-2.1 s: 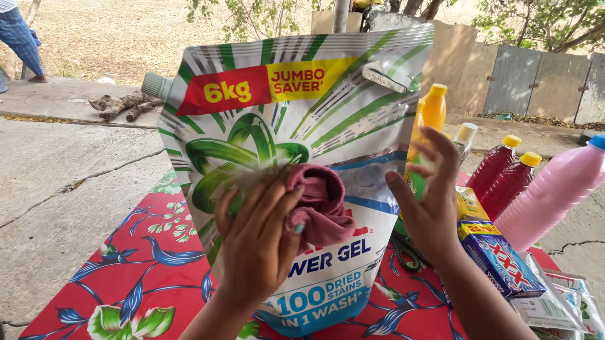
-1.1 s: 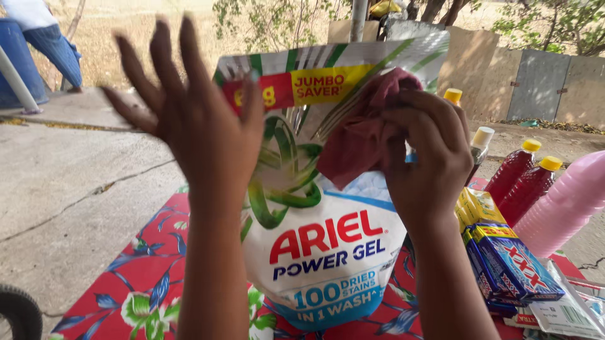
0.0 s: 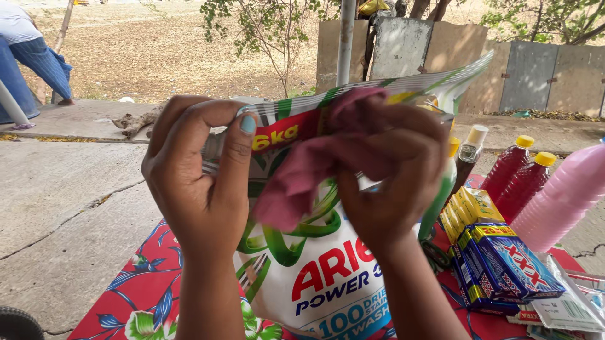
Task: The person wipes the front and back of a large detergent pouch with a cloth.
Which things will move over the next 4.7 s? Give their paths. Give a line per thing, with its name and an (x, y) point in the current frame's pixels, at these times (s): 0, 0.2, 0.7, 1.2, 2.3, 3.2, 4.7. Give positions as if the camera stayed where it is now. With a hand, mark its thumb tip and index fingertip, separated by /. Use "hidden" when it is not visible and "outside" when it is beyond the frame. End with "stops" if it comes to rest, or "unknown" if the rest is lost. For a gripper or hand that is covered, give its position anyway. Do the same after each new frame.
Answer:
Ariel detergent pouch: (329, 210) (340, 206) (335, 207) (331, 202) (341, 207) (345, 205) (343, 200)
pink cloth: (321, 156) (273, 184) (278, 196) (357, 179) (337, 172) (304, 187) (253, 244)
left hand: (247, 112)/(238, 116) (248, 111)/(238, 115) (248, 113)/(240, 112) (237, 109)/(233, 107) (257, 124)/(253, 124) (254, 125)/(250, 127) (240, 119)/(240, 124)
right hand: (342, 147)/(371, 141) (292, 175)/(308, 167) (299, 181)/(293, 159) (372, 141)/(368, 130) (353, 153)/(388, 97) (313, 169)/(366, 99) (267, 208)/(251, 175)

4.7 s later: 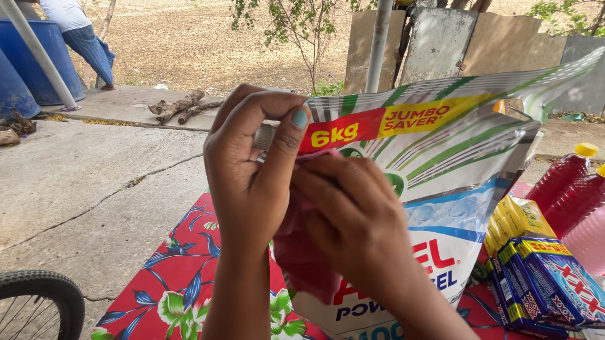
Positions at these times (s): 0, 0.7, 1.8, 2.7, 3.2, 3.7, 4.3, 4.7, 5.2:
Ariel detergent pouch: (392, 198) (376, 198) (386, 195) (405, 194) (394, 194) (388, 191) (388, 186) (387, 183) (382, 185)
pink cloth: (302, 236) (406, 193) (478, 191) (339, 210) (483, 221) (366, 233) (382, 257) (446, 249) (372, 309)
left hand: (302, 109)/(299, 114) (306, 107)/(303, 110) (298, 101)/(298, 103) (309, 114)/(306, 110) (308, 107)/(305, 105) (301, 103)/(300, 104) (301, 103)/(299, 100) (302, 98)/(298, 101) (299, 100)/(296, 108)
right hand: (316, 202)/(306, 167) (437, 152)/(454, 140) (501, 150)/(519, 131) (301, 243)/(298, 227) (493, 176)/(502, 160) (319, 252)/(312, 232) (387, 221)/(384, 207) (468, 193)/(477, 191) outside/(299, 333)

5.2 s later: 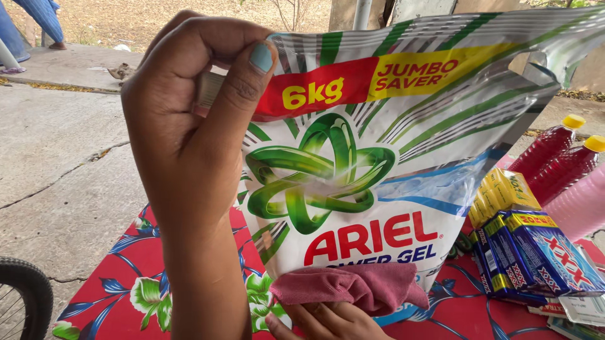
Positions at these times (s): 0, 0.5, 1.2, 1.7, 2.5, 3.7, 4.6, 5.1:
Ariel detergent pouch: (369, 161) (372, 163) (375, 164) (369, 155) (382, 155) (380, 154) (374, 160) (372, 161)
pink cloth: (352, 287) (369, 208) (438, 204) (356, 285) (434, 261) (431, 274) (416, 313) (433, 280)
left hand: (267, 50)/(264, 62) (270, 54)/(265, 60) (271, 51)/(267, 49) (265, 40)/(258, 51) (278, 41)/(273, 53) (264, 40)/(257, 53) (256, 49)/(255, 57) (264, 54)/(260, 68)
right hand: (303, 331)/(277, 315) (337, 261)/(337, 227) (421, 196)/(459, 146) (320, 312)/(315, 297) (447, 192)/(446, 192) (427, 227)/(431, 224) outside (425, 233)/(430, 237)

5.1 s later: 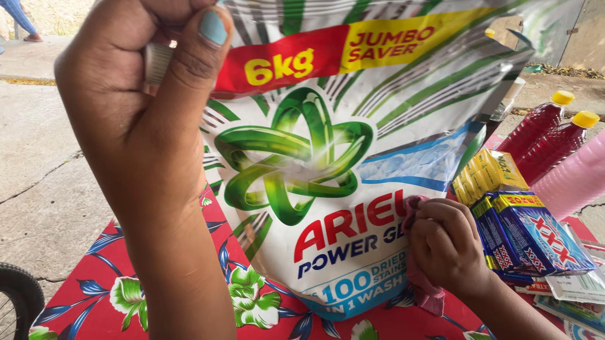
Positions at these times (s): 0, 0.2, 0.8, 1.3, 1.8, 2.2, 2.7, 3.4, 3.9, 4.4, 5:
Ariel detergent pouch: (345, 146) (349, 146) (344, 145) (343, 142) (339, 141) (345, 144) (343, 144) (356, 143) (347, 147) (370, 154) (345, 162)
pink cloth: (423, 269) (419, 268) (390, 315) (402, 272) (398, 267) (388, 309) (407, 271) (449, 224) (422, 264) (398, 303) (395, 293)
left hand: (215, 29)/(214, 46) (223, 41)/(219, 55) (214, 36)/(218, 39) (213, 36)/(218, 43) (217, 27)/(216, 40) (210, 27)/(211, 34) (216, 28)/(216, 38) (223, 24)/(221, 37) (227, 1)/outside (383, 208)/(361, 57) (330, 179)/(343, 90)
right hand: (413, 221)/(418, 225) (407, 218)/(416, 219) outside/(328, 328) (385, 264)/(377, 254) (386, 258)/(381, 243) (327, 335)/(312, 321) (406, 233)/(399, 224) (479, 169)/(471, 162) (428, 196)/(428, 185) (365, 286)/(372, 266) (288, 314)/(274, 286)

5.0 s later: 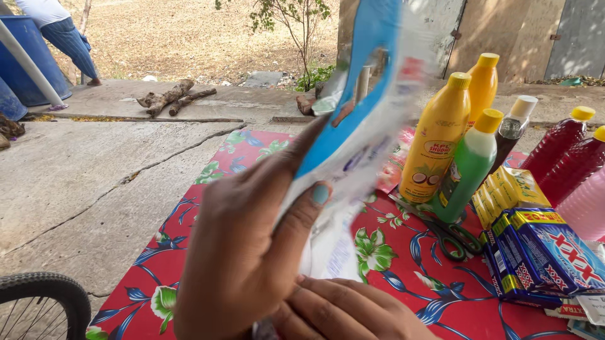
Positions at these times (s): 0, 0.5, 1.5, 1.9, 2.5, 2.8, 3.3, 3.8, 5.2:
Ariel detergent pouch: (345, 179) (412, 181) (372, 160) (389, 163) (391, 169) (373, 165) (387, 160) (377, 165) (382, 154)
pink cloth: (403, 302) (389, 283) (389, 208) (296, 190) (522, 141) (454, 141) (376, 121) (483, 138) (363, 160)
left hand: (328, 194)/(334, 122) (323, 159)/(326, 110) (295, 113)/(310, 89) (293, 113)/(324, 114) (317, 149)/(307, 124) (316, 148)/(322, 105) (314, 146)/(318, 99) (312, 149)/(317, 102) (308, 147)/(321, 122)
right hand: (302, 320)/(288, 292) (397, 245)/(396, 228) (391, 190)/(399, 186) (282, 213)/(302, 168) (539, 141)/outside (446, 165)/(475, 80) (364, 178)/(349, 121) (489, 147)/(528, 50) (380, 204)/(355, 136)

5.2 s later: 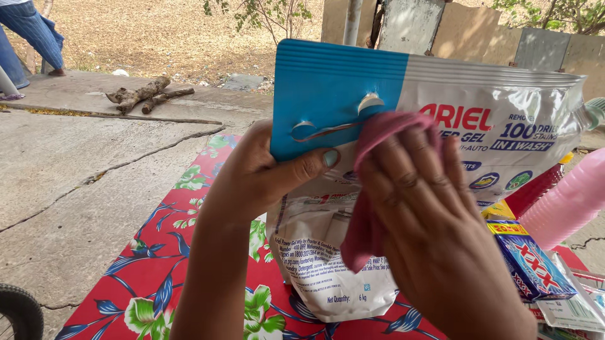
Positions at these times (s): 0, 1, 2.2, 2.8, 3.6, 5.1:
pink cloth: (378, 175) (329, 174) (511, 180) (327, 195) (469, 177) (370, 202)
left hand: (325, 159)/(337, 135) (315, 116)/(333, 104) (293, 109)/(323, 120) (283, 95)/(319, 90) (299, 101)/(333, 97) (299, 99)/(323, 115)
right hand: (391, 218)/(374, 152) (329, 232)/(312, 174) (542, 173)/(580, 99) (291, 241)/(281, 185) (451, 191)/(518, 139) (376, 243)/(356, 210)

